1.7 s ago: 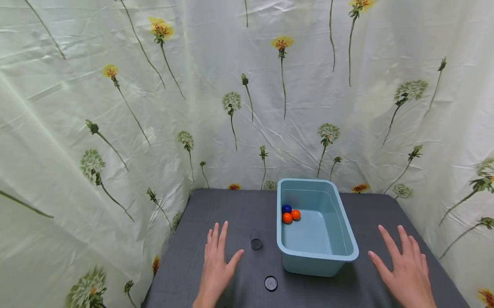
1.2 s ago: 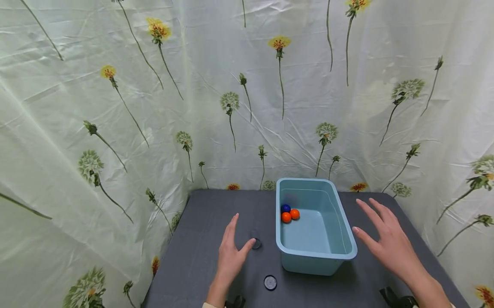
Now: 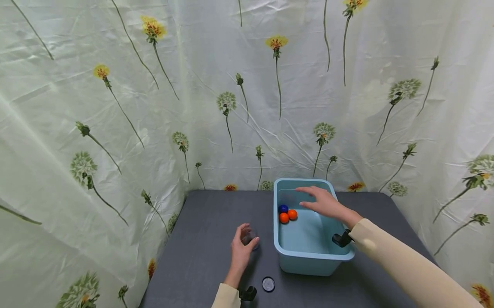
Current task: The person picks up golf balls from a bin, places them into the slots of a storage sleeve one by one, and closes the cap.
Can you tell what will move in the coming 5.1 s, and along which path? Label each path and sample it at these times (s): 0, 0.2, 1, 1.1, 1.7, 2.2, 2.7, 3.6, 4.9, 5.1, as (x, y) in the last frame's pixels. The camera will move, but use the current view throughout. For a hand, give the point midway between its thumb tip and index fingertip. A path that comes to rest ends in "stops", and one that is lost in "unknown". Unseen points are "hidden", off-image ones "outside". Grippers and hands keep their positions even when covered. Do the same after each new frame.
orange golf ball: (293, 215) (293, 215) (293, 215) (293, 215) (294, 218) (295, 217) (296, 212) (295, 210) (276, 225) (275, 227)
left hand: (252, 233) (252, 234) (251, 235) (252, 235) (251, 236) (252, 236) (251, 233) (251, 232) (260, 236) (261, 237)
right hand: (296, 197) (293, 197) (288, 209) (289, 211) (291, 220) (293, 220) (294, 216) (292, 214) (272, 228) (270, 230)

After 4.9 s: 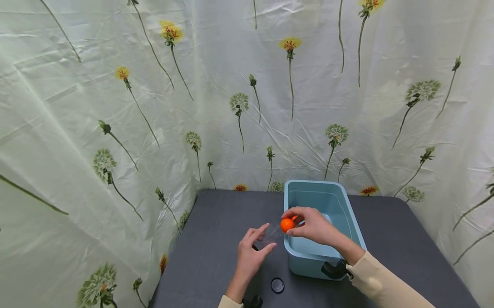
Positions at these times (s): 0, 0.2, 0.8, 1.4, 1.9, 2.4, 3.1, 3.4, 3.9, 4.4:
orange golf ball: (287, 225) (286, 227) (283, 229) (260, 247) stops
orange golf ball: (294, 220) (294, 220) (294, 220) (294, 220) (294, 220) (294, 220) (294, 220) (294, 220) (295, 222) (300, 228)
right hand: (283, 229) (281, 230) (278, 233) (279, 231) (284, 220) (291, 205) (291, 210) (292, 216) (295, 221) (298, 229)

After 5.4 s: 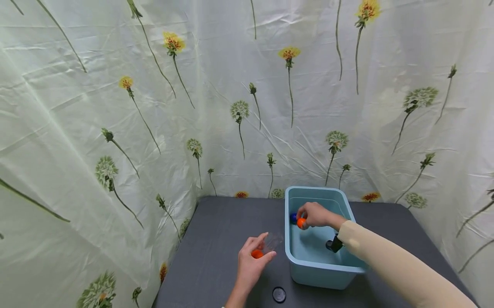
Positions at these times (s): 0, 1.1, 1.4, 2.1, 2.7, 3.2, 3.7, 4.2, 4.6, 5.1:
orange golf ball: (302, 223) (293, 219) (287, 227) (279, 234) (266, 248) stops
right hand: (298, 227) (288, 222) (282, 230) (276, 237) (282, 221) (291, 208) (295, 213) (296, 217) (294, 219) (295, 224)

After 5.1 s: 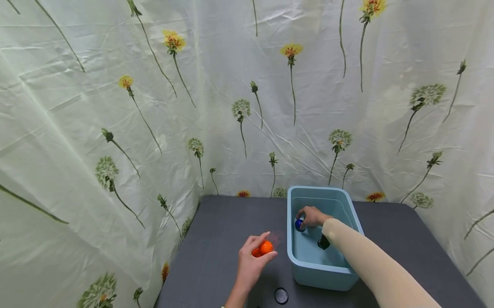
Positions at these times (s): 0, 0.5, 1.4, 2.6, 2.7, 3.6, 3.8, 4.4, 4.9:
orange golf ball: (257, 252) (258, 251) (258, 252) (260, 252) (260, 252) (261, 253) (260, 252) (254, 252) (245, 252)
orange golf ball: (266, 247) (268, 248) (267, 248) (270, 248) (270, 247) (270, 249) (269, 248) (262, 248) (252, 247)
blue golf ball: (299, 225) (302, 230) (302, 217) (302, 215) (299, 217) (284, 235) (278, 241) (270, 240) (260, 239)
clear plastic golf ball sleeve: (269, 245) (270, 245) (269, 246) (272, 245) (272, 245) (272, 247) (271, 246) (264, 245) (254, 244)
left hand: (271, 243) (272, 243) (272, 243) (274, 243) (274, 243) (275, 244) (275, 244) (268, 243) (258, 243)
right hand: (298, 225) (300, 232) (299, 221) (298, 216) (296, 218) (280, 237) (280, 237) (281, 239) (284, 262)

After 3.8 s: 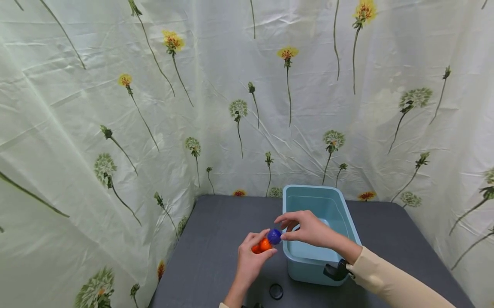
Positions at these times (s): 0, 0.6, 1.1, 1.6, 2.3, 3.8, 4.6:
orange golf ball: (256, 248) (250, 248) (241, 248) (238, 250) (236, 254) (239, 257) (239, 261)
orange golf ball: (266, 244) (259, 244) (249, 243) (246, 245) (244, 249) (247, 252) (248, 256)
blue golf ball: (274, 236) (267, 236) (257, 235) (255, 236) (253, 240) (255, 244) (256, 248)
clear plastic golf ball sleeve: (267, 242) (260, 241) (251, 241) (248, 242) (246, 246) (248, 249) (249, 254)
left hand: (271, 240) (264, 240) (255, 239) (251, 241) (250, 244) (252, 248) (254, 252)
right hand: (276, 233) (277, 234) (280, 256) (274, 289) (274, 299) (274, 302) (267, 289)

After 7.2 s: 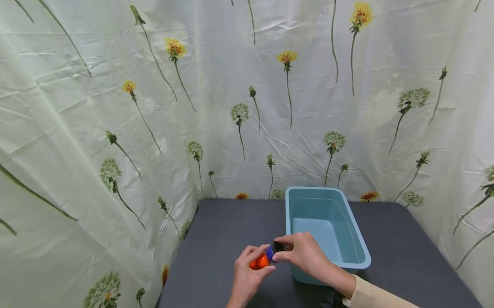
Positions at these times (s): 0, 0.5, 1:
orange golf ball: (254, 264) (258, 267) (264, 273)
right hand: (270, 251) (274, 253) (294, 246)

